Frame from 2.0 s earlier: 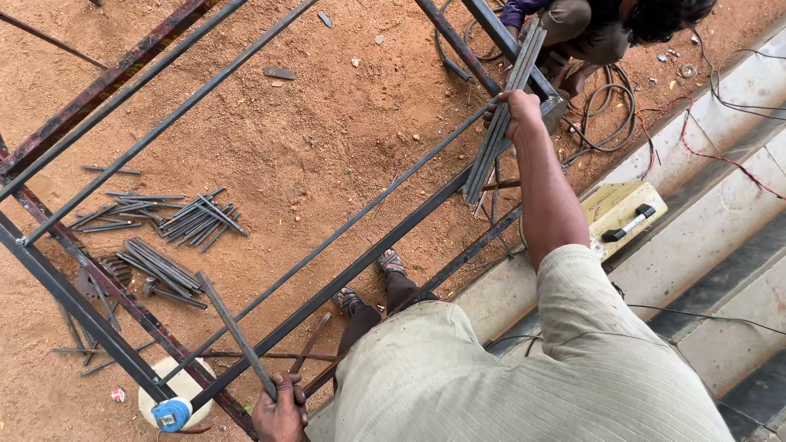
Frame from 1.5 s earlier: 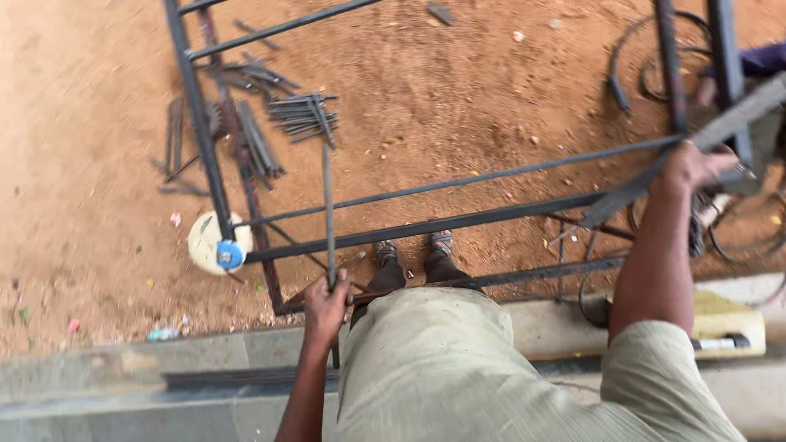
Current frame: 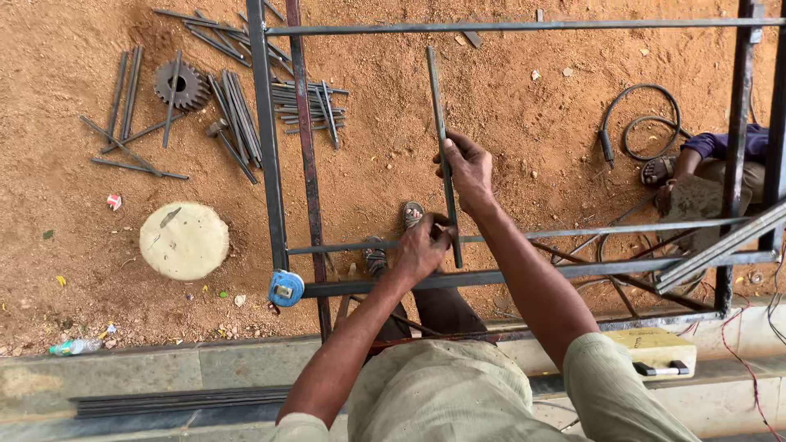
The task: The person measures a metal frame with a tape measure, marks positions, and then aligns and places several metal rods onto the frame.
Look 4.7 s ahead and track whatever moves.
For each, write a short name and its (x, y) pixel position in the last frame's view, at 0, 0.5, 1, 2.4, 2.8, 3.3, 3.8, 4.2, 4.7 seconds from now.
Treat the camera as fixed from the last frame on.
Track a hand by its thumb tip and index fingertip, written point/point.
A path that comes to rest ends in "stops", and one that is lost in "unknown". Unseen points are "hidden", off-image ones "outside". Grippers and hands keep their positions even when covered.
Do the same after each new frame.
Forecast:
single grey metal rod: (443, 157) (444, 127) (443, 130) (451, 138) (454, 140) (446, 138) (456, 139) (474, 119) (465, 133)
blue tape measure: (286, 289) (286, 289) (286, 289) (286, 289) (286, 289) (286, 289) (286, 289) (286, 289) (303, 288)
left hand: (454, 228)/(446, 221) (450, 230)/(436, 216) (460, 243)/(443, 219) (464, 252)/(448, 230) (463, 254)/(447, 231) (461, 254)/(445, 232) (469, 247)/(454, 223) (475, 236)/(460, 203) (473, 244)/(459, 221)
right hand: (445, 141)/(442, 132) (446, 126)/(444, 117) (447, 129)/(445, 120) (449, 37)/(446, 45) (454, 39)/(452, 49) (441, 40)/(440, 48) (464, 31)/(480, 33) (310, 287)/(310, 238) (303, 295)/(302, 276)

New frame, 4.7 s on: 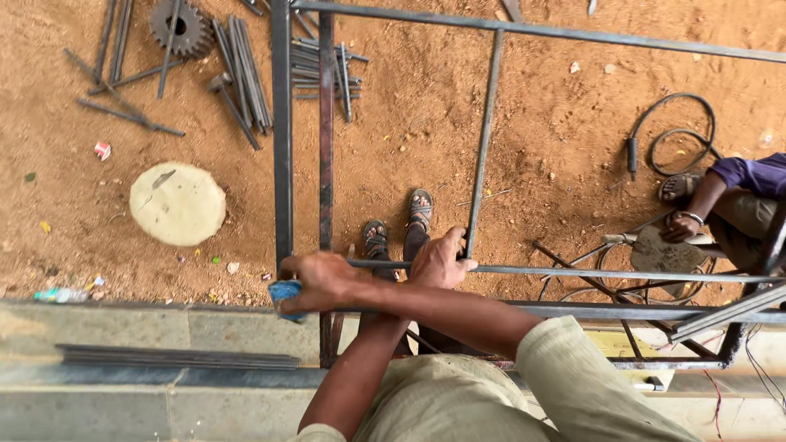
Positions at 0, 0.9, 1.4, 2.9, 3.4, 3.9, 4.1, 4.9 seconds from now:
single grey metal rod: (484, 145) (465, 139) (455, 161) (470, 130) stops
blue tape measure: (289, 298) (781, 440) (577, 201) (646, 46) stops
left hand: (473, 266)/(462, 237) (462, 261)/(449, 229) (447, 265)/(437, 228) (470, 252)/(454, 220) stops
right hand: (288, 306)/(289, 282) outside (564, 209)/(552, 199) (626, 61)/(629, 48) stops

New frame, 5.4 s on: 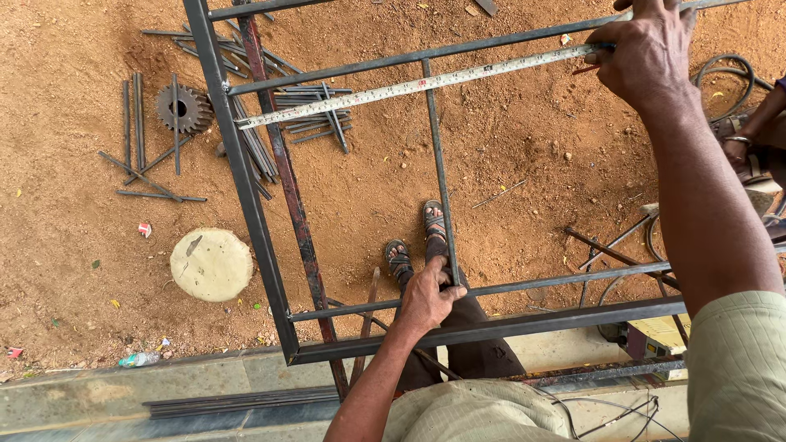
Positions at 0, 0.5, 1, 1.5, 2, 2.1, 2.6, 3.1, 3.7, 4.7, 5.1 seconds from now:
blue tape measure: (610, 48) (609, 48) (608, 47) (609, 48) (608, 49) (609, 49) (609, 55) (609, 54) (610, 54) (624, 201) (605, 339)
right hand: (591, 57)/(597, 44) (591, 56)/(595, 46) (591, 56)/(594, 47) (591, 55)/(593, 47) (595, 55)/(594, 50) (594, 57)/(594, 52) (593, 67)/(593, 57) (593, 65)/(594, 57) (595, 63)/(596, 56) (601, 206)/(609, 173) (589, 331)/(594, 313)

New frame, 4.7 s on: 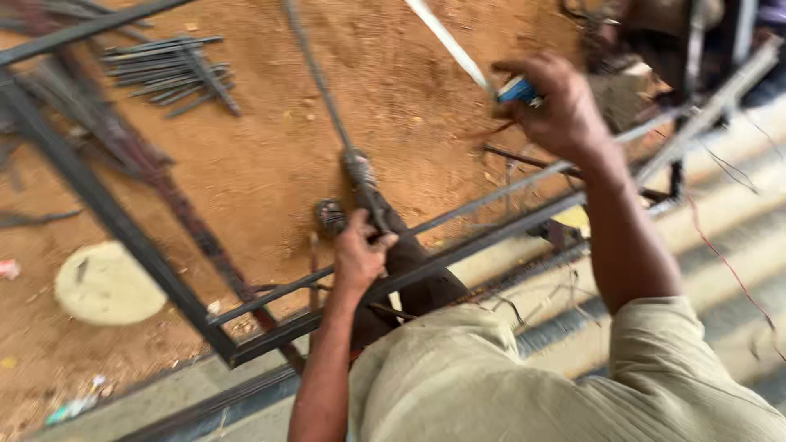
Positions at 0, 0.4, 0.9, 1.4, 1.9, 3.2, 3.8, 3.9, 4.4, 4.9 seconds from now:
single grey metal rod: (334, 110) (347, 123) (343, 104) (343, 108) (345, 108) (349, 109) stops
blue tape measure: (518, 92) (533, 242) (528, 230) (537, 225) (537, 225) (537, 225) (537, 225) (537, 225) (537, 225) (534, 232)
right hand: (502, 106)/(502, 67) (520, 238)/(521, 220) (520, 231)/(523, 208) (335, 20)/(336, 19) outside outside outside outside outside (338, 4)/outside

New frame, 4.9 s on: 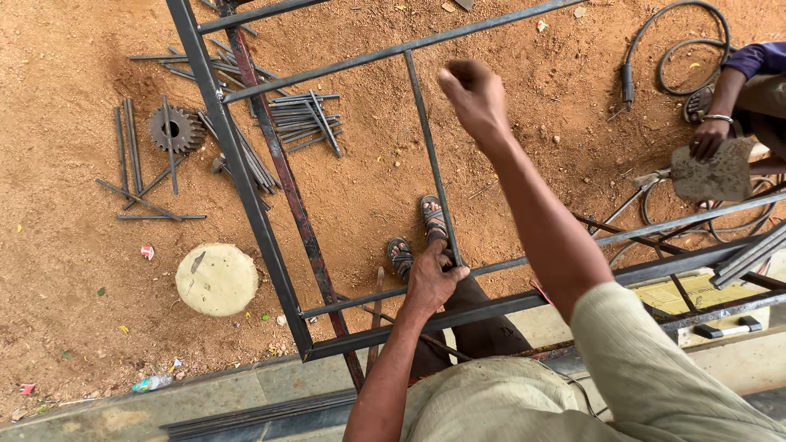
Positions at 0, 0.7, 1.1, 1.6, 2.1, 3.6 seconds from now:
blue tape measure: (602, 294) (596, 303) (609, 331) outside outside (552, 27)
right hand: (441, 76)/(451, 67) (577, 311)/(613, 280) (611, 338)/(590, 293) outside outside (551, 34)/(550, 28)

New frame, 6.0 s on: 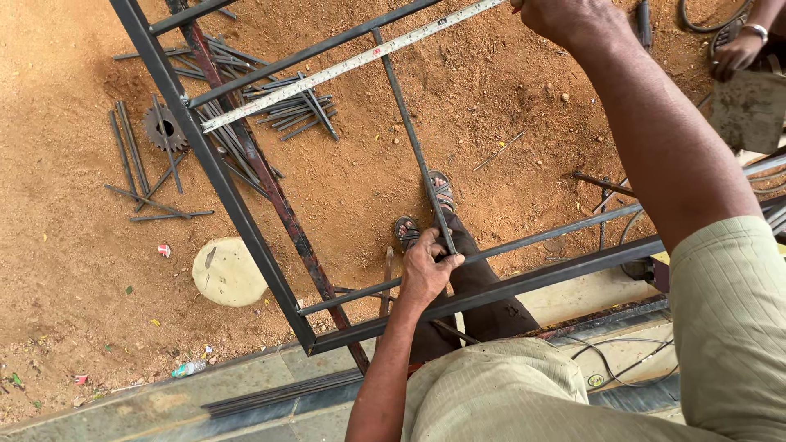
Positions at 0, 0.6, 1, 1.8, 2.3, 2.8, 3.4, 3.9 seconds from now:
single grey metal rod: (414, 141) (403, 146) (403, 152) (418, 156) (430, 156) (416, 144) (415, 144) (405, 136)
blue tape measure: hidden (597, 119) (662, 323) (624, 347) (622, 358) (617, 337) stops
left hand: (462, 259)/(439, 232) (449, 258)/(437, 236) (444, 258)/(431, 234) (459, 257)/(445, 231) (466, 258)/(447, 226) (456, 243)/(440, 217) (452, 238)/(439, 214) (436, 232)/(421, 205)

